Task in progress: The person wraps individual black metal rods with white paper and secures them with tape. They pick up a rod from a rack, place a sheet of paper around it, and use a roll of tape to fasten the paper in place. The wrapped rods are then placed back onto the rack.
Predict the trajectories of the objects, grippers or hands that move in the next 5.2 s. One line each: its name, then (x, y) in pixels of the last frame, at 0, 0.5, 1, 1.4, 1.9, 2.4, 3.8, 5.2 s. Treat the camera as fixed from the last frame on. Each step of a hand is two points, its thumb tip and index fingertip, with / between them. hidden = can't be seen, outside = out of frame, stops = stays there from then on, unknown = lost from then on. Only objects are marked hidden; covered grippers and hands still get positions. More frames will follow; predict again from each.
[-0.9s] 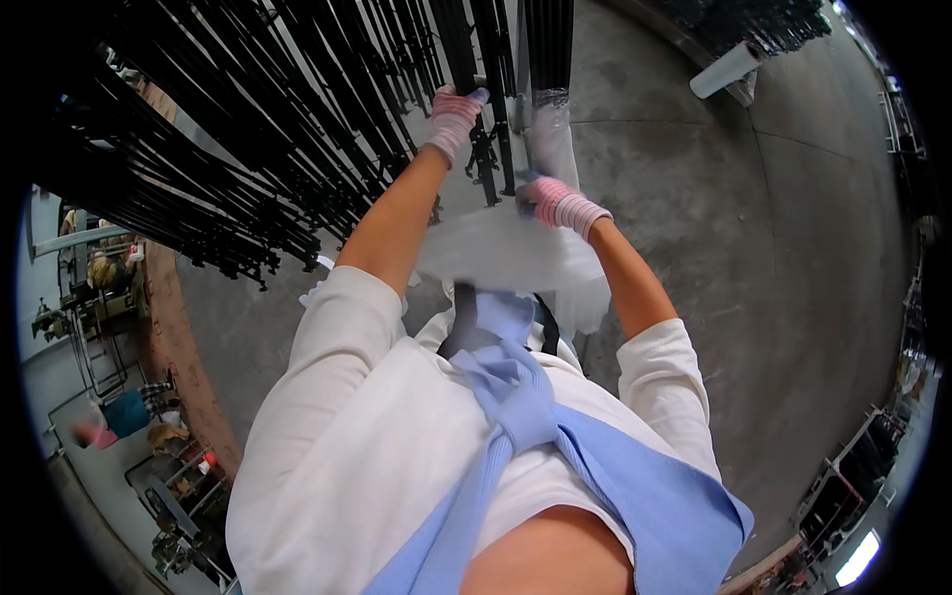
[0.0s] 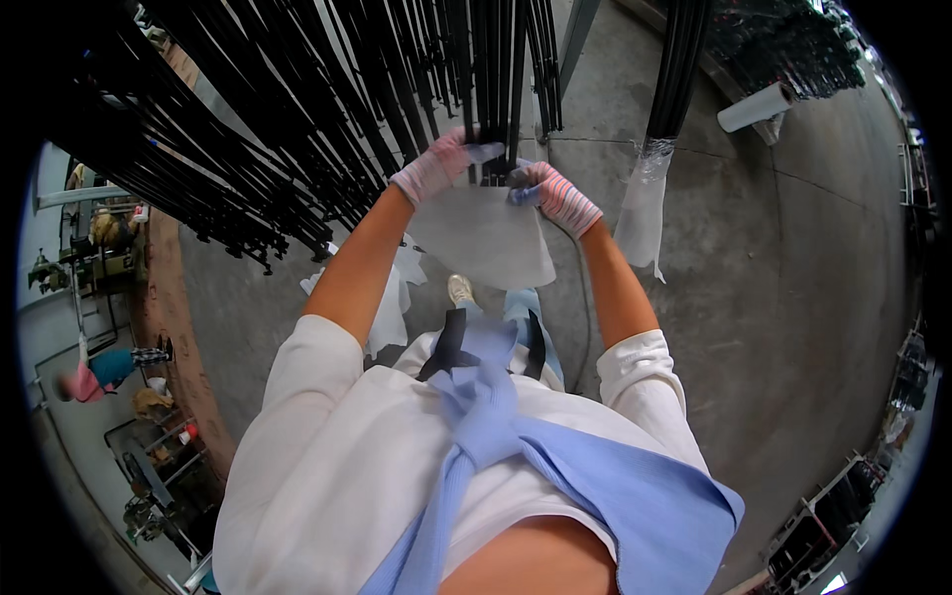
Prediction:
bundle of black metal rods: (495, 82) (535, 131) (514, 134) (502, 134) (503, 134) (495, 137) (485, 130) (480, 123)
white wrapping paper sheet: (483, 238) (498, 282) (501, 283) (481, 278) (479, 284) (486, 270) (494, 262) (482, 240)
left hand: (501, 150)/(507, 139) (502, 153)/(510, 152) (505, 203)/(495, 208) (483, 217)/(487, 201) (514, 206)/(531, 190) (469, 200)/(466, 194) (469, 227)/(483, 206) (448, 207)/(441, 189)
right hand: (516, 193)/(510, 191) (553, 256)/(551, 249) (530, 240)/(524, 236) (517, 250)/(506, 241) (520, 258)/(513, 247) (517, 230)/(514, 220) (513, 196)/(503, 193) (491, 242)/(481, 222)

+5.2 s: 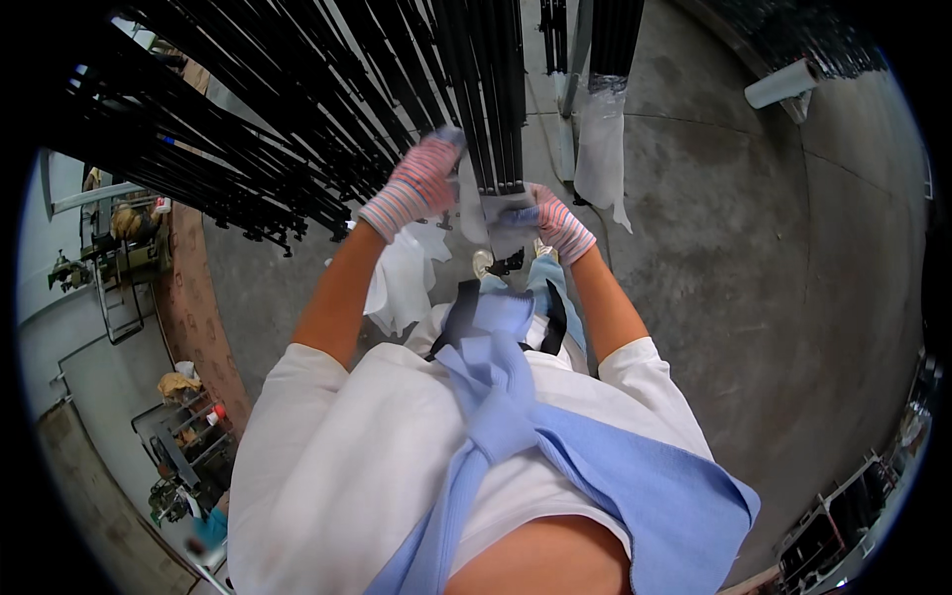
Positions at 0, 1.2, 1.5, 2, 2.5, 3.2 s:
white wrapping paper sheet: (495, 217) (549, 265) (544, 258) (558, 251) (557, 242) (498, 230)
left hand: (460, 184)/(452, 166) (506, 149)/(559, 144) (365, 175)/(379, 138) (520, 197)/(518, 179) (497, 183)/(509, 177) (483, 215)/(495, 194)
right hand: (505, 218)/(494, 198) (523, 216)/(513, 200) (514, 210)/(503, 190) (524, 213)/(529, 183) (589, 236)/(599, 156) (492, 172)/(490, 172)

